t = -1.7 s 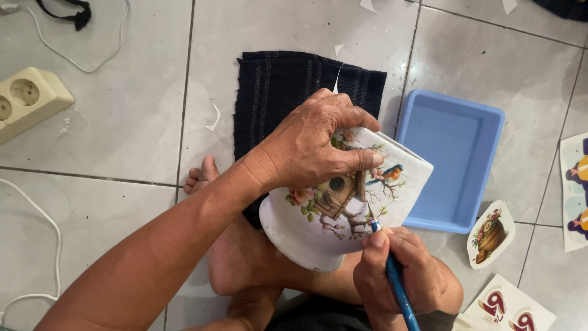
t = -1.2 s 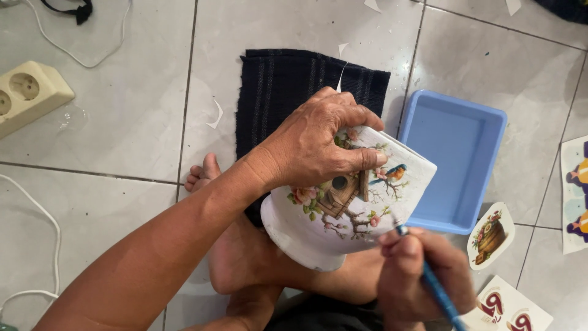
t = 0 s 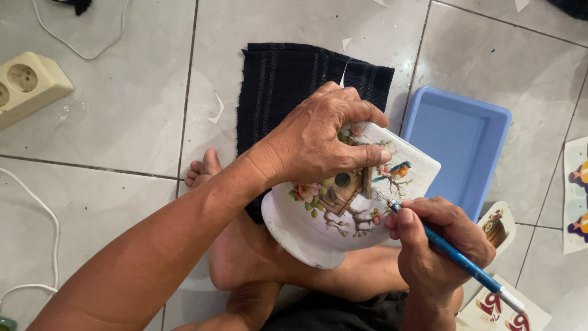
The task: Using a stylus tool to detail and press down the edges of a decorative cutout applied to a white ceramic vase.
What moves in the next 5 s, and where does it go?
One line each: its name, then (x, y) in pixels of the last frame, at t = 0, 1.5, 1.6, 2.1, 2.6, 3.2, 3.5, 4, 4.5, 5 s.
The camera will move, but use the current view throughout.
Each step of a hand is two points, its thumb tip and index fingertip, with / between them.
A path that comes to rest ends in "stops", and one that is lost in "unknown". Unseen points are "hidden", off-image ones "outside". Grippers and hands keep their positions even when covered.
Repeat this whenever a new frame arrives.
blue craft knife stylus with white end: (451, 252) (443, 262) (439, 261) (428, 269) (422, 261) (418, 258) (418, 258) (414, 261) (393, 269) (395, 269)
left hand: (385, 155)/(381, 128) (381, 153)/(377, 129) (382, 152)/(376, 128) (380, 152)/(375, 127) (354, 151)/(341, 126) (349, 153)/(335, 135) stops
right hand: (405, 210)/(410, 209) (405, 213)/(406, 219) (407, 213)/(404, 218) (402, 217)/(402, 227) (388, 207)/(390, 214) (391, 207)/(391, 218) (393, 209)/(391, 218) (391, 209)/(392, 220) (383, 220)/(386, 229) (384, 223)/(386, 231)

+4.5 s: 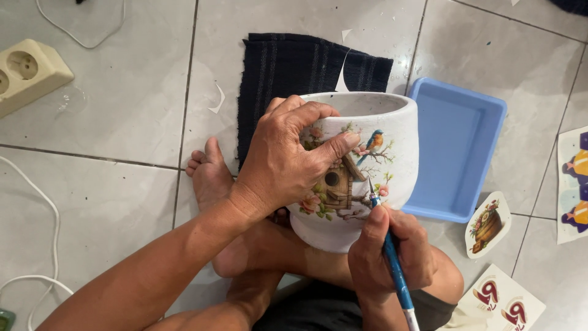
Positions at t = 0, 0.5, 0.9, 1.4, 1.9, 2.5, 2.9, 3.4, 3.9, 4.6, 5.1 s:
blue craft knife stylus with white end: (393, 259) (395, 259) (406, 260) (400, 252) (406, 254) (413, 261) (408, 258) (406, 256) (409, 258) (445, 226) (447, 218)
right hand: (384, 210)/(387, 219) (386, 214)/(388, 221) (386, 215)/(398, 214) (377, 203)/(384, 205) (380, 208)/(388, 208) (388, 216)/(398, 214) (382, 211)/(390, 210) (382, 209)/(392, 209) (384, 212)/(391, 214) (406, 199)/(406, 196) (404, 194)/(406, 192)

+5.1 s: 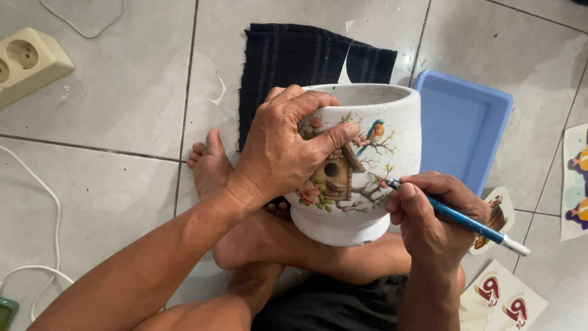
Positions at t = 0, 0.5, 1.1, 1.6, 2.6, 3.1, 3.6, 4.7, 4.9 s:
white ceramic vase with birdhouse decal: (349, 163) (348, 164) (346, 166) (348, 172) (342, 166) (343, 164) (341, 163) stops
blue craft knife stylus with white end: (450, 213) (449, 207) (460, 220) (427, 221) (417, 218) (422, 222) (414, 217) (418, 219) (420, 221)
left hand: (354, 133)/(338, 112) (352, 134)/(337, 112) (352, 128)/(335, 108) (335, 151)/(336, 130) (338, 187)/(355, 168) (338, 191)/(355, 162) (338, 189)/(352, 165) (337, 193)/(353, 159) (338, 194)/(352, 162)
right hand: (407, 188)/(409, 186) (397, 183)/(400, 182) (422, 188)/(422, 189) (391, 188)/(394, 187) (380, 189)/(385, 184) (388, 191)/(394, 186) (376, 188)/(384, 182) (384, 188)/(390, 180) (386, 191)/(393, 183)

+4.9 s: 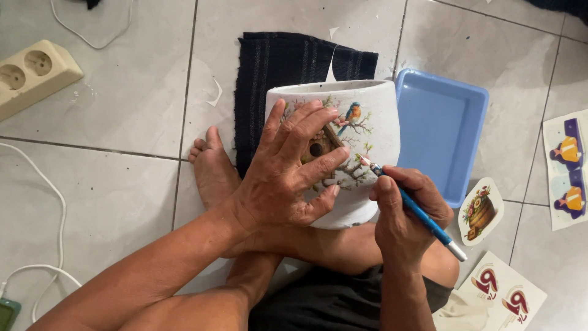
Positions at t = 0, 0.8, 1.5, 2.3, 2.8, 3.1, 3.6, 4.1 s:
white ceramic vase with birdhouse decal: (334, 153) (332, 154) (336, 156) (345, 173) (345, 173) (347, 166) (336, 150) (333, 152)
blue craft knife stylus with white end: (413, 207) (425, 212) (440, 230) (434, 244) (444, 246) (454, 255) (443, 207) (463, 175)
left hand: (336, 184)/(348, 153) (344, 194)/(365, 162) (341, 167)/(335, 149) (266, 7)/(315, 71) (310, 105)/(332, 31) (362, 113)/(361, 90) (336, 109)/(338, 100) (351, 145)/(349, 92)
right hand: (381, 180)/(387, 173) (402, 185)/(400, 179) (420, 204)/(417, 198) (417, 220)/(415, 216) (433, 220)/(422, 212) (431, 223)/(430, 215) (433, 182)/(424, 175) (406, 168)/(412, 158)

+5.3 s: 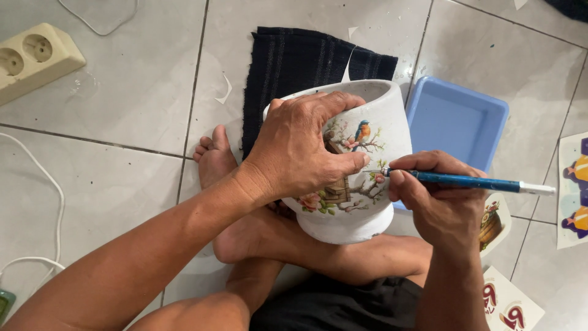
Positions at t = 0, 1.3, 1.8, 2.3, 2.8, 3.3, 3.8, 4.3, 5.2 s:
blue craft knife stylus with white end: (460, 181) (457, 152) (465, 201) (436, 213) (436, 212) (438, 209) (434, 217) (416, 229) (455, 183)
left hand: (358, 158)/(360, 108) (359, 157)/(360, 107) (355, 148)/(355, 102) (348, 140)/(354, 103) stops
right hand: (393, 177)/(400, 167) (403, 160)/(402, 159) (407, 178)/(415, 176) (387, 179)/(394, 181) (383, 178)/(393, 178) (388, 175)/(395, 178) (390, 178)/(395, 185) (387, 183)/(389, 199) (395, 161)/(400, 166)

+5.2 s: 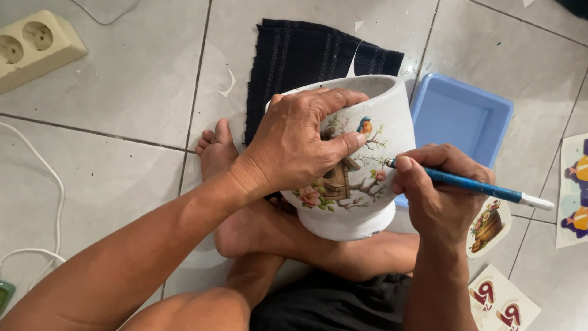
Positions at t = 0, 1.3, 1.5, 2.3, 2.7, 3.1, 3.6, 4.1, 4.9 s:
blue craft knife stylus with white end: (462, 183) (434, 217) (434, 216) (476, 216) (468, 193) (452, 196) (449, 196) (449, 195) (455, 185)
right hand: (402, 160)/(406, 164) (397, 196)/(426, 170) (399, 194)/(427, 169) (453, 187)/(462, 155) (423, 166)/(423, 165) (395, 174)/(402, 169) (391, 175)/(399, 168) (391, 173)/(398, 167) (397, 167)/(402, 164)

